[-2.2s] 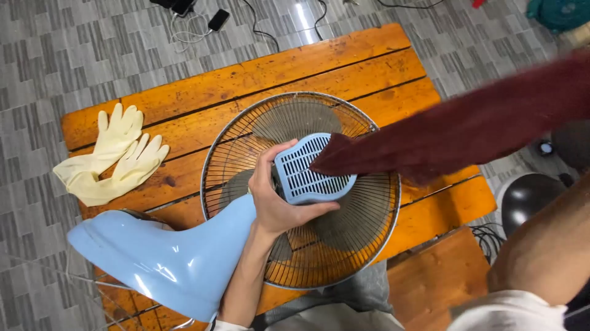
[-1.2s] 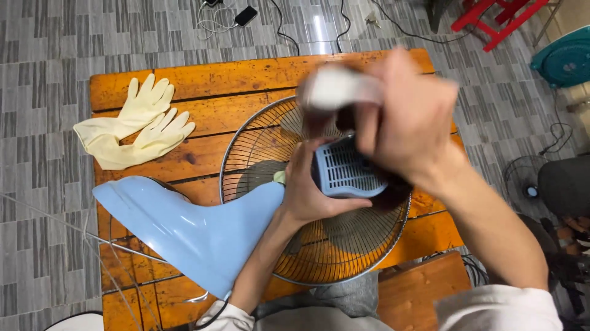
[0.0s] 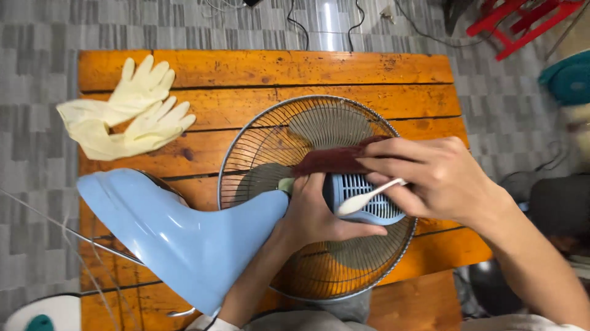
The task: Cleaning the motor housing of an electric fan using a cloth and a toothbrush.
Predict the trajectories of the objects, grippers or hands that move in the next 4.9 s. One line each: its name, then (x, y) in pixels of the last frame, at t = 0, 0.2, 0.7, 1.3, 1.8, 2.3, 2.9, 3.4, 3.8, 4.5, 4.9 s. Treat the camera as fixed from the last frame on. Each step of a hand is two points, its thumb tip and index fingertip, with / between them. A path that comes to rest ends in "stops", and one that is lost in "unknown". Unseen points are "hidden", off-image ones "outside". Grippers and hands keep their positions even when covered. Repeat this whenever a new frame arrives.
dark maroon cloth: (336, 160) (318, 159) (316, 160) (305, 158) (306, 158) (306, 158) (346, 146) (402, 146) (396, 150) (423, 162) (417, 170)
white and pink toothbrush: (371, 195) (347, 185) (328, 178) (320, 188) (325, 193) (322, 195) (356, 158) (471, 118) (425, 154) (439, 214) (447, 239)
left hand: (379, 232)/(343, 156) (380, 230)/(346, 162) (382, 230)/(350, 168) (379, 228)/(332, 159) (380, 229)/(333, 158) (381, 230)/(345, 164) (377, 232)/(338, 159) (376, 230)/(340, 153) (386, 225)/(352, 152) (379, 232)/(347, 157) (378, 237)/(346, 159)
right hand: (375, 173)/(359, 161) (360, 172)/(351, 161) (350, 165)/(357, 158) (337, 171)/(343, 170) (336, 175)/(345, 166) (337, 177)/(342, 175) (383, 160)/(401, 163) (440, 151)/(444, 162) (419, 167)/(411, 160) (411, 202)/(408, 198) (399, 201)/(400, 201)

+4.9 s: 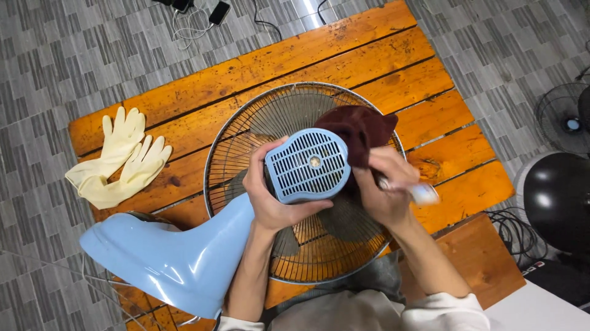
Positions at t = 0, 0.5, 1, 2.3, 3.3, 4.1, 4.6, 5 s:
dark maroon cloth: (360, 131) (359, 135) (358, 140) (354, 142) (348, 151) (355, 137) (336, 125) (354, 120)
white and pink toothbrush: (408, 189) (368, 241) (376, 247) (374, 244) (413, 191) (429, 145) (411, 132) (415, 79)
right hand: (352, 166)/(353, 166) (347, 185)/(351, 184) (351, 176)/(351, 177) (336, 191)/(338, 191) (340, 189)/(348, 186) (358, 170)/(369, 150) (342, 153)/(341, 135) (373, 107)/(370, 96)

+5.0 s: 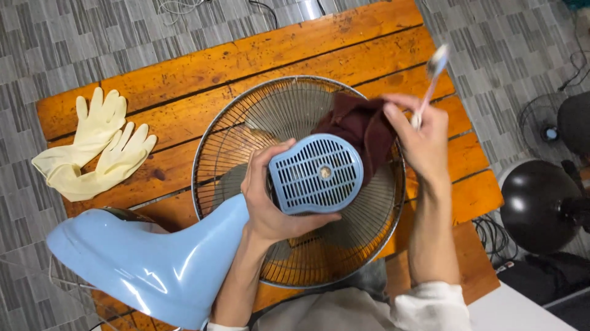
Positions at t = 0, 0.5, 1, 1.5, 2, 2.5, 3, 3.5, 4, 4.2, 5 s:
white and pink toothbrush: (431, 87) (368, 208) (397, 187) (386, 199) (361, 195) (340, 232) (330, 186) (342, 209) (332, 171) (332, 176) (411, 159)
left hand: (340, 217)/(285, 148) (334, 213)/(284, 149) (328, 213)/(278, 148) (328, 218)/(277, 154) (334, 220)/(283, 155) (338, 226)/(284, 157) (337, 222)/(284, 161) (334, 223)/(280, 158) (334, 214)/(284, 157) (336, 218)/(283, 156) (334, 216)/(283, 147)
right hand: (382, 113)/(380, 101) (379, 223)/(370, 218) (407, 206)/(397, 232) (390, 226)/(376, 219) (373, 233)/(365, 210) (367, 263)/(357, 241) (366, 228)/(359, 205) (375, 239)/(377, 222) (359, 211)/(373, 201) (377, 213)/(369, 194) (427, 185)/(426, 178)

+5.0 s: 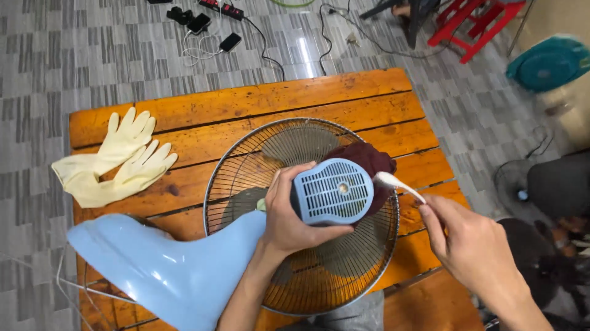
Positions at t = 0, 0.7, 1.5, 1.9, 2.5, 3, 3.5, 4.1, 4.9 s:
dark maroon cloth: (371, 164) (371, 164) (371, 164) (371, 164) (371, 164) (371, 164) (371, 164) (364, 152) (337, 156)
white and pink toothbrush: (410, 191) (379, 177) (362, 176) (357, 176) (363, 206) (345, 170) (398, 142) (338, 147) (328, 165)
left hand: (350, 228)/(310, 167) (354, 220)/(313, 161) (355, 217)/(312, 160) (350, 224)/(308, 163) (350, 222)/(309, 163) (348, 227)/(309, 167) (346, 226)/(307, 167) (345, 231)/(304, 171) (346, 232)/(303, 174)
right hand: (424, 213)/(423, 208) (399, 192)/(391, 166) (383, 195)/(372, 166) (404, 219)/(370, 173) (401, 251)/(375, 191) (378, 216)/(360, 173) (397, 176)/(397, 151) (343, 174)/(343, 165) (345, 186)/(342, 179)

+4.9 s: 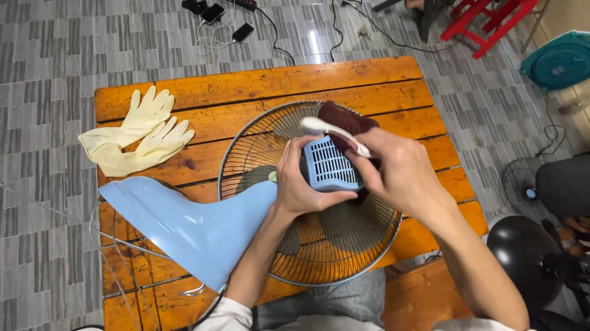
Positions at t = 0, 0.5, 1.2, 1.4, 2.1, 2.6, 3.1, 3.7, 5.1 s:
dark maroon cloth: (347, 123) (341, 122) (327, 130) (345, 128) (388, 175) (375, 183) (364, 184) (368, 191) (363, 203)
white and pink toothbrush: (337, 132) (338, 134) (332, 121) (356, 149) (449, 137) (368, 142) (345, 144) (358, 138) (366, 173)
right hand: (353, 152)/(350, 146) (356, 154)/(350, 149) (350, 144)/(347, 139) (374, 165)/(369, 158) (402, 171)/(395, 158) (365, 163)/(367, 153) (355, 171)/(364, 172) (353, 167)/(357, 168) (353, 188)/(358, 188)

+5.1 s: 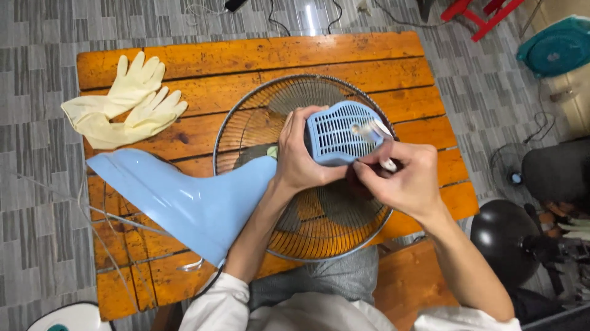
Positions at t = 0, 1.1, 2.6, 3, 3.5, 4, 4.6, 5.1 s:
dark maroon cloth: (364, 182) (407, 139) (428, 165) (403, 155) (435, 193) (370, 199) (363, 200) (362, 196)
white and pink toothbrush: (381, 143) (507, 80) (416, 130) (409, 133) (417, 144) stops
left hand: (351, 169)/(321, 115) (356, 170)/(320, 115) (415, 211)/(423, 202) (428, 177)/(427, 174) (507, 172)/(498, 169) (366, 175)/(319, 95) (356, 176)/(326, 113) (358, 179)/(328, 114)
right hand: (357, 165)/(363, 164) (445, 105)/(444, 99) (423, 145)/(424, 138) (421, 144)/(423, 138) (434, 209)/(433, 223) (383, 149)/(396, 125) (359, 127)/(358, 111) (358, 137)/(358, 108)

